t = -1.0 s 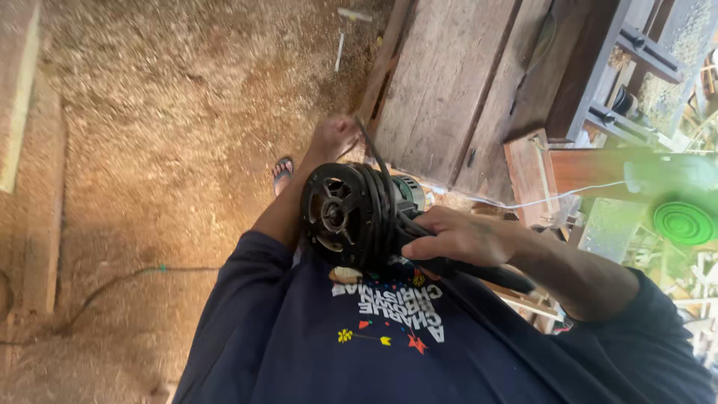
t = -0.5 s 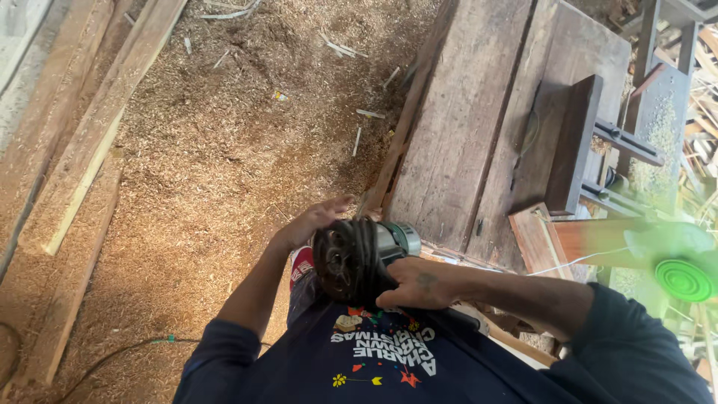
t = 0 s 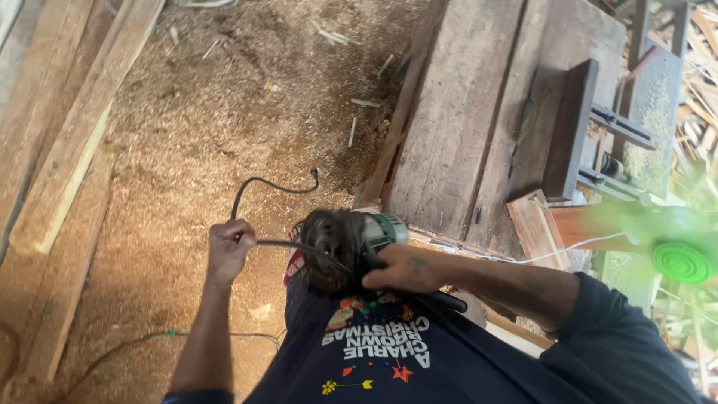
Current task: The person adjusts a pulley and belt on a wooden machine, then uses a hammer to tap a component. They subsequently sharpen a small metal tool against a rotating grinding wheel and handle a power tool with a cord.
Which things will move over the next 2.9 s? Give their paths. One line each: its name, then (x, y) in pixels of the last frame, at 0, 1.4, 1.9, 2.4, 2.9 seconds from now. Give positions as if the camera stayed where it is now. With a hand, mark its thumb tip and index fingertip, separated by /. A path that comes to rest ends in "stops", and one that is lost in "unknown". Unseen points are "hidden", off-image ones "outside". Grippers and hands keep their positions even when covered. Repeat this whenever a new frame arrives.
green and black electric router: (348, 249) (343, 261) (377, 218) (362, 227) (384, 196)
black power cord: (264, 241) (298, 209) (249, 254) (283, 191) (254, 250)
left hand: (257, 233)/(256, 242) (308, 201)/(309, 199) (197, 244)/(198, 242) (341, 205)/(348, 192) (245, 251)/(246, 244)
right hand: (370, 281)/(387, 287) (357, 306)/(385, 300) (398, 237)/(395, 252) (413, 271)/(427, 288) (398, 214)/(401, 240)

